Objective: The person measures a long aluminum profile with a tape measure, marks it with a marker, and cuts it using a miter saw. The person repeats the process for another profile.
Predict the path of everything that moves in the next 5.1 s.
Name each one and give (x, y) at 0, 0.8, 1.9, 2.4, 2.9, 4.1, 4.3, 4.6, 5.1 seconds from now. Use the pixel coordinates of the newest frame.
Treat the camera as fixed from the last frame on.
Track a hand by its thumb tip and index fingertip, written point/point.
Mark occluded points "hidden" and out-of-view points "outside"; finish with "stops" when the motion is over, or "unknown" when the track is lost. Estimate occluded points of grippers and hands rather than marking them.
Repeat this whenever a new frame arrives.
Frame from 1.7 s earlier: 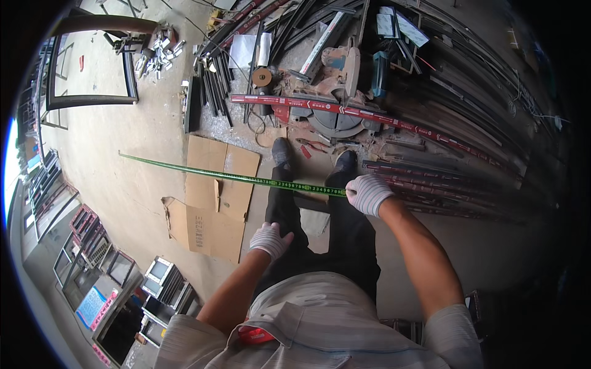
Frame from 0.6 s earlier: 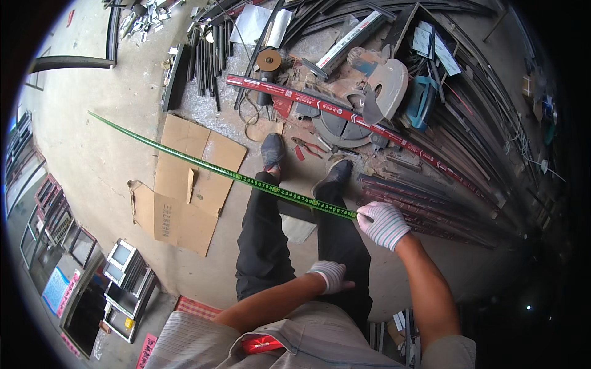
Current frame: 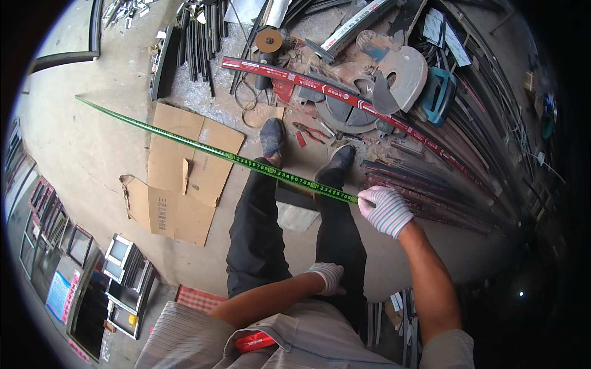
green tape measure: (245, 162) (251, 159) (285, 122) (285, 113) (291, 114) (255, 126) (262, 119) stops
long aluminum profile with red film: (362, 105) (362, 105) (362, 105) (362, 105) (362, 105) (354, 95) (359, 97) (358, 96) (356, 103)
left hand: (342, 287)/(336, 277) (330, 271)/(331, 266) (287, 126)/(280, 130) (283, 139)/(272, 142) (286, 143)/(275, 143) (276, 92)/(279, 76) (278, 82)/(286, 63) (273, 74)/(282, 59) (272, 83)/(272, 71)
right hand: (361, 200)/(361, 199) (357, 190)/(356, 188) (340, 145)/(339, 143) (335, 165)/(334, 156) (346, 177)/(345, 168) (337, 148)/(337, 146) (337, 147)/(337, 147) (333, 147)/(335, 146) (333, 146)/(334, 141)

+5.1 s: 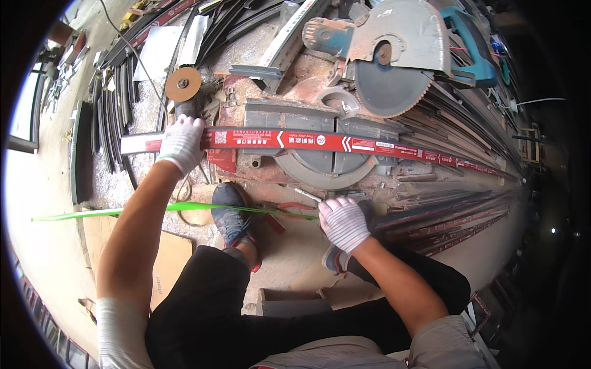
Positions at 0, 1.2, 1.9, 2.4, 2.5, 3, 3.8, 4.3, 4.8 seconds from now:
green tape measure: (203, 206) (91, 243) stops
long aluminum profile with red film: (332, 142) (272, 172) (292, 148) (306, 151) (305, 148) (325, 145) stops
left hand: (201, 147)/(197, 129) (83, 242)/(94, 213) (73, 250)/(75, 206) (81, 279)/(81, 215) (82, 283)/(79, 218) (87, 289)/(73, 229) (92, 303)/(79, 228) (94, 301)/(78, 232) (95, 297)/(76, 236)
right hand: (323, 217)/(323, 207) (347, 203)/(346, 177) (366, 219)/(365, 195) (360, 232)/(366, 210) (360, 232)/(366, 213) (376, 225)/(380, 202) (381, 221)/(385, 201) (388, 217)/(392, 196) (382, 220)/(386, 200)

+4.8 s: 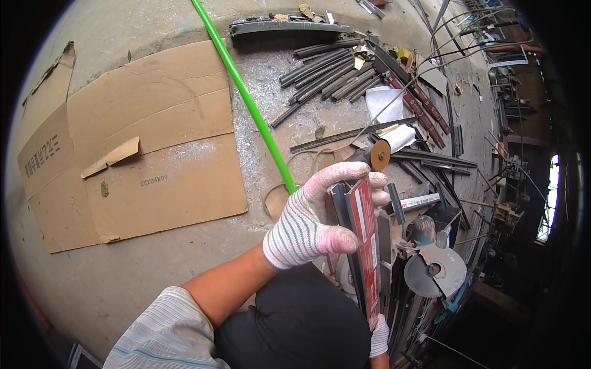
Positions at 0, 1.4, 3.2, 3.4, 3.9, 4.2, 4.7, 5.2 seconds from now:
long aluminum profile with red film: (368, 268) (363, 264) (342, 272) (363, 292) (359, 292) (365, 300) (355, 272) (354, 236)
left hand: (348, 252)/(360, 160) (345, 246)/(348, 156) (348, 240)/(388, 220) (331, 242)/(363, 228) (330, 218)/(344, 213) (329, 183)/(342, 184) (318, 131)/(328, 134) (355, 222)/(363, 217)
right hand: (359, 325)/(368, 317) (357, 323)/(366, 316) (340, 282)/(354, 274) (340, 266)/(353, 258) (350, 245)/(350, 241) (356, 273)/(361, 270) (358, 285)/(366, 281) (350, 261)/(363, 256)

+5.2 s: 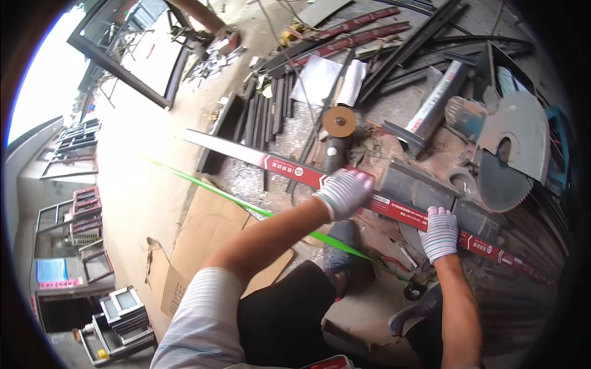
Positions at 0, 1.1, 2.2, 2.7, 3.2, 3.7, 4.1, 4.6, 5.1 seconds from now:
green tape measure: (263, 212) (263, 212) (263, 212) (263, 212) (263, 212) (306, 232) (307, 235) (310, 234) (304, 235)
long aluminum profile with red film: (388, 207) (346, 199) (326, 191) (296, 174) (336, 190) (414, 220) (427, 222) (437, 230) (261, 188)
left hand: (367, 197)/(372, 186) (346, 194)/(347, 182) (328, 187)/(328, 177) (350, 188)/(350, 181) (342, 189)/(341, 179) (317, 179)/(322, 169) (311, 178)/(318, 170) (308, 186)/(318, 160) (252, 211)/(241, 212)
right hand: (418, 228)/(427, 213) (438, 240)/(446, 222) (444, 242)/(451, 224) (424, 228)/(432, 209) (430, 244)/(438, 223) (414, 297)/(427, 280) (402, 297)/(415, 277) (404, 298)/(415, 279) (432, 299)/(435, 279)

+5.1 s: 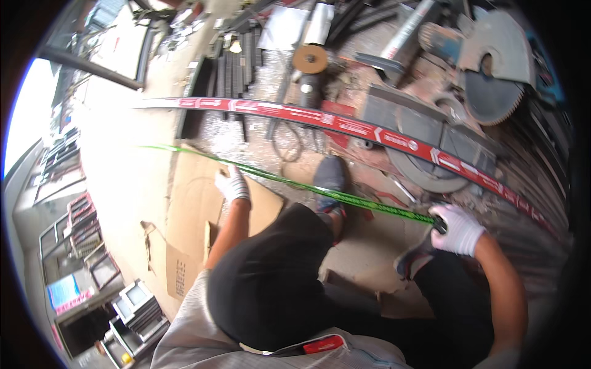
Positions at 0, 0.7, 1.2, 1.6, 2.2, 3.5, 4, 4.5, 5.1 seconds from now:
green tape measure: (295, 184) (262, 158) (253, 141) (262, 133) (276, 130) (339, 166) (361, 166) (315, 159) (263, 146)
long aluminum profile with red film: (346, 125) (346, 125) (346, 125) (346, 125) (346, 125) (346, 125) (346, 125) (349, 129) (296, 115)
left hand: (237, 162)/(227, 166) (219, 146)/(228, 141) (220, 131)/(230, 126) (227, 122)/(237, 117) (243, 120)/(254, 115) (218, 126)/(227, 122) (211, 139)/(214, 138) (314, 130)/(321, 98) (333, 122)/(331, 119)
right hand: (437, 235)/(437, 213) (478, 221)/(475, 208) (486, 224)/(483, 214) (498, 225)/(498, 217) (502, 225)/(503, 218) (487, 214)/(488, 210) (483, 208)/(484, 204) (482, 210)/(482, 207) (486, 214)/(487, 209)

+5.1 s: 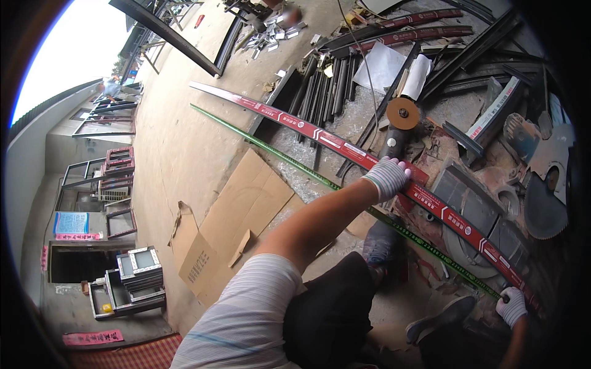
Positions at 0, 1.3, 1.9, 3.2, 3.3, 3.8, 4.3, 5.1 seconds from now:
green tape measure: (332, 185) (351, 196) (340, 202) (345, 166) stops
left hand: (402, 181)/(400, 177) (355, 155)/(360, 141) (298, 168)/(277, 164) (296, 132)/(303, 131) (297, 132)/(304, 131) (294, 133)/(301, 132) (292, 132)/(299, 131) (288, 130)/(294, 129)

